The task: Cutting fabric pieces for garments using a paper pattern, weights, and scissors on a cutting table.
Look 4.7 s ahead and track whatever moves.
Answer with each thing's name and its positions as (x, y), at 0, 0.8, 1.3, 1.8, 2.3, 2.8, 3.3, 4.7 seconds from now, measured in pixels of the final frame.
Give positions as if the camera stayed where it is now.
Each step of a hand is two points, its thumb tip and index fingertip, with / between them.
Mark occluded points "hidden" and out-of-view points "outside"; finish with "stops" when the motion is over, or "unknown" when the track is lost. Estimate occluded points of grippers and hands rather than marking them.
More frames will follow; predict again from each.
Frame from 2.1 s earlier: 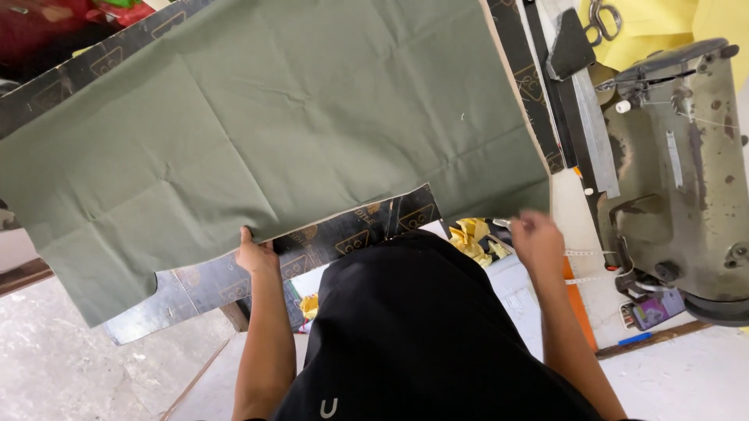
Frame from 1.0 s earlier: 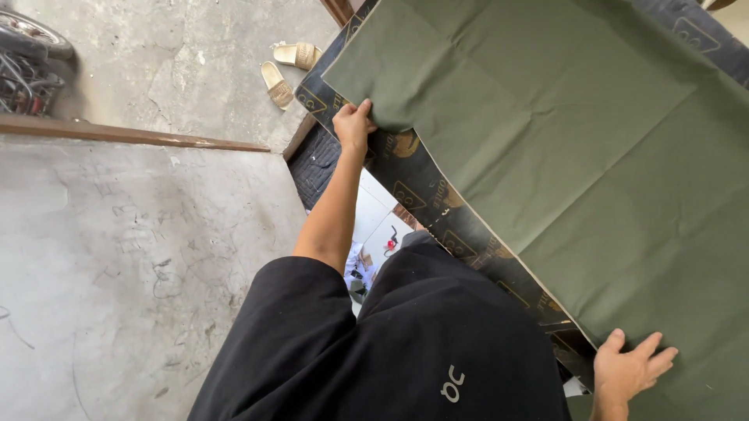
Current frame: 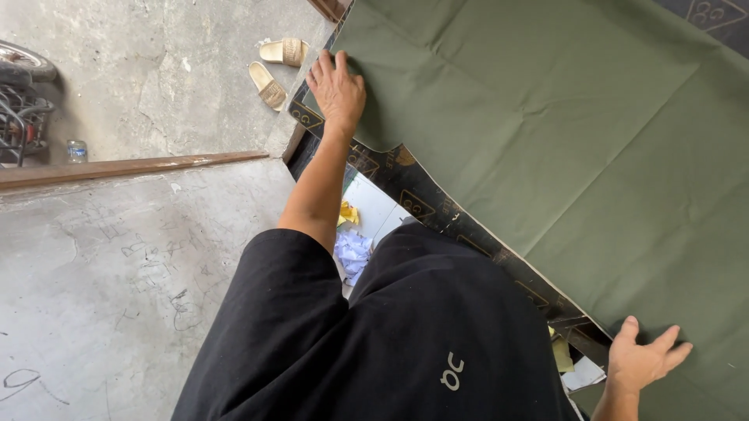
olive green fabric: (585, 164) (557, 144) stops
yellow paper trouser pattern: outside outside outside outside outside outside (719, 184) (679, 268)
left hand: (352, 81)/(344, 62) (480, 145)/(485, 124) (652, 365)/(672, 363) outside outside outside (693, 274)/(638, 151) (477, 101)/(461, 89)
right hand: (633, 319)/(676, 330) (610, 306)/(637, 295) outside outside outside outside (704, 343)/(701, 246) (689, 367)/(703, 372)

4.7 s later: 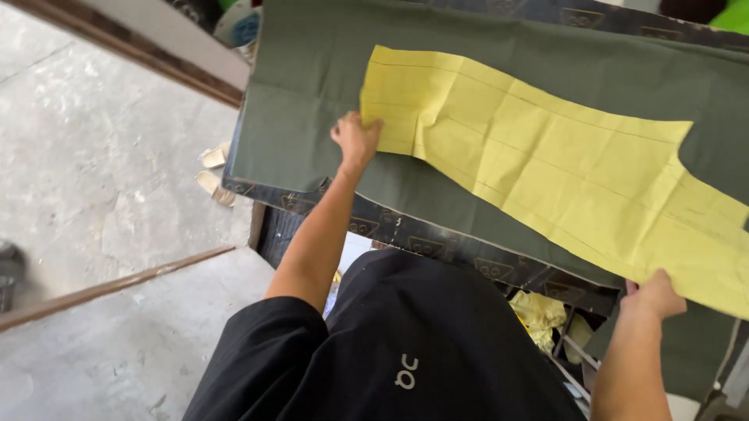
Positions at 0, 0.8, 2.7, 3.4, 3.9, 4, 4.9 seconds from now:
yellow paper trouser pattern: (550, 170) (439, 156) (450, 172) (398, 120) (362, 107) stops
rectangular dark stone weight: hidden hidden outside (430, 51) stops
left hand: (373, 122)/(358, 118) (269, 127)/(259, 135) (295, 142)/(281, 136) (275, 141)/(264, 129) (249, 131)/(230, 118) (248, 131)/(232, 120) (229, 122)/(230, 121)
right hand: (656, 272)/(670, 272) (620, 258)/(623, 262) (711, 136)/(742, 137) (296, 102)/(283, 75) (258, 87)/(257, 57) stops

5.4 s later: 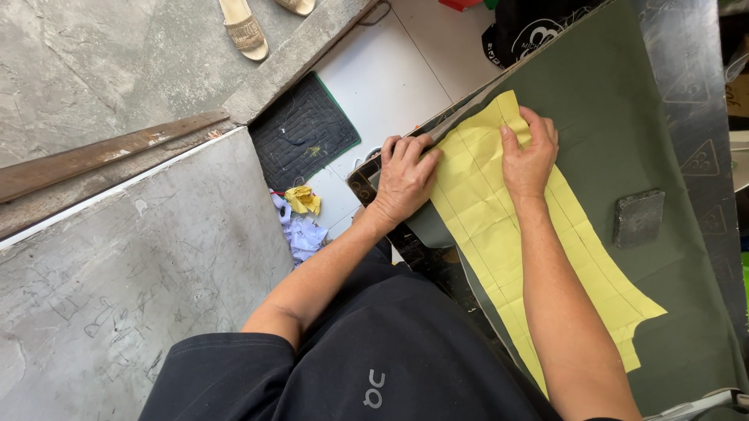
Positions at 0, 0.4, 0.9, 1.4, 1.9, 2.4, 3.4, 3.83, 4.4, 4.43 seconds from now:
yellow paper trouser pattern: (562, 240) (566, 253) (561, 245) (533, 257) (526, 248) (538, 256) (550, 291) stops
rectangular dark stone weight: (639, 218) (639, 218) (639, 218) (639, 218) (639, 218) (639, 218) (494, 175) stops
left hand: (437, 160)/(439, 153) (442, 171)/(439, 160) (449, 182)/(449, 163) (455, 185)/(453, 165) (456, 186)/(457, 162) (456, 189)/(459, 165) (485, 184)/(504, 158) (518, 222)/(537, 207) (554, 386)/(581, 384) (556, 390)/(582, 388)
right hand: (501, 128)/(519, 110) (509, 139)/(517, 119) (512, 136)/(521, 118) (584, 257)/(594, 258) (597, 252)/(602, 251) (618, 237)/(654, 239) (550, 318)/(574, 315) (574, 400)/(586, 405) (566, 388)/(561, 394) (566, 387)/(561, 392)

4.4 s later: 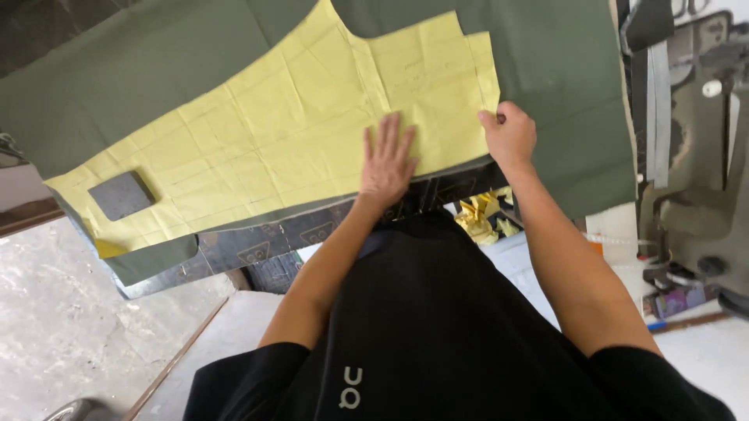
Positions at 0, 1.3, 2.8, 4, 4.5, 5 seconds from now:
angular dark stone weight: (650, 23) hidden (592, 13) (339, 109) (334, 113) (371, 98)
left hand: (420, 156)/(416, 124) (399, 139)/(385, 109) (475, 148)/(459, 100) (169, 237)/(144, 231) (82, 221)/(59, 223) (79, 214)/(75, 209)
right hand: (480, 117)/(494, 122) (489, 116)/(504, 125) (566, 30)/(596, 2) (300, 138)/(317, 111) (294, 131)/(328, 114) (351, 120)/(381, 88)

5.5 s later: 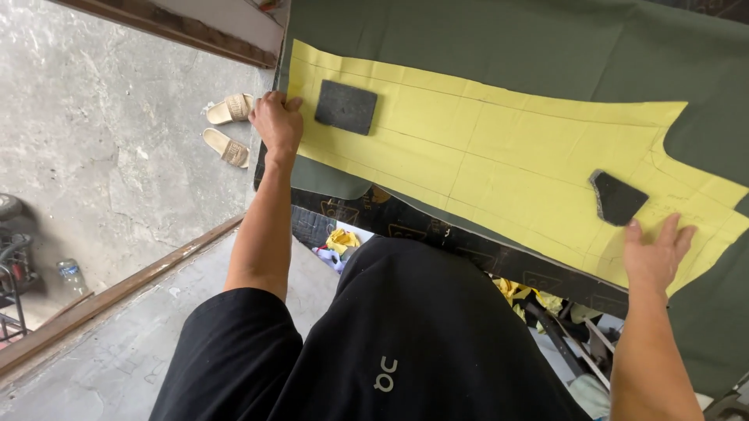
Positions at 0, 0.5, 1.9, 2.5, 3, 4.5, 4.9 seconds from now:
short dark ruler: outside outside outside outside outside (729, 256) outside
left hand: (300, 97)/(295, 107) (445, 153)/(450, 132) (666, 287)/(683, 277) (649, 291)/(668, 279) (639, 304)/(651, 292) (680, 271)/(691, 225) (721, 301)/outside
right hand: (637, 223)/(682, 219) (632, 236)/(665, 214) (740, 397)/(744, 404) outside outside outside outside

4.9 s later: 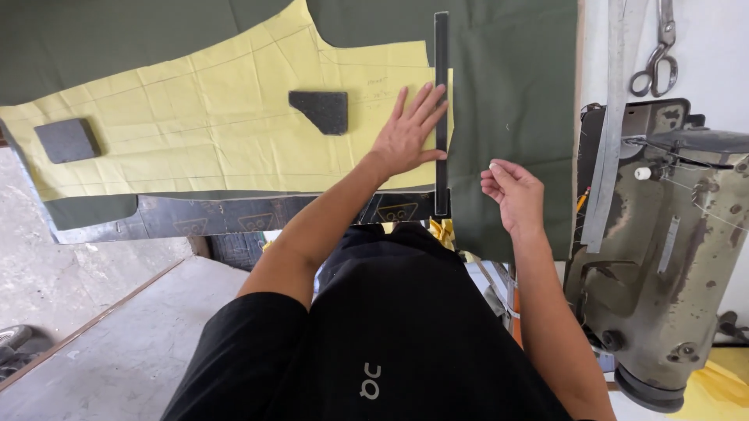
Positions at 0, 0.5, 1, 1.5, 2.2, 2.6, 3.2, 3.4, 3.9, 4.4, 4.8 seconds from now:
short dark ruler: (441, 113) (444, 112) (446, 113) (445, 117) (444, 126) (444, 136) (444, 133) (442, 136) (380, 104) (395, 107) (395, 107)
small white tailor's chalk: (493, 167) (464, 122) (453, 123) (459, 48) (466, 148) (457, 131) (453, 135) hidden hidden hidden (475, 167)
left hand: (447, 159)/(447, 101) (452, 138)/(450, 81) (453, 136)/(450, 79) (451, 138)/(446, 79) (447, 149)/(452, 91) (447, 161)/(455, 106) (446, 162)/(457, 107) (446, 163)/(457, 108) (386, 150)/(388, 107) (384, 185)/(386, 150) (440, 169)/(439, 139)
right hand: (495, 167)/(494, 161) (465, 122)/(465, 123) (455, 123)/(459, 130) (461, 43)/(462, 53) (467, 146)/(465, 153) (460, 130)/(460, 137) (455, 137)/(457, 145) (442, 197)/(447, 204) (415, 162)/(417, 160) (412, 231)/(417, 227) (474, 169)/(477, 165)

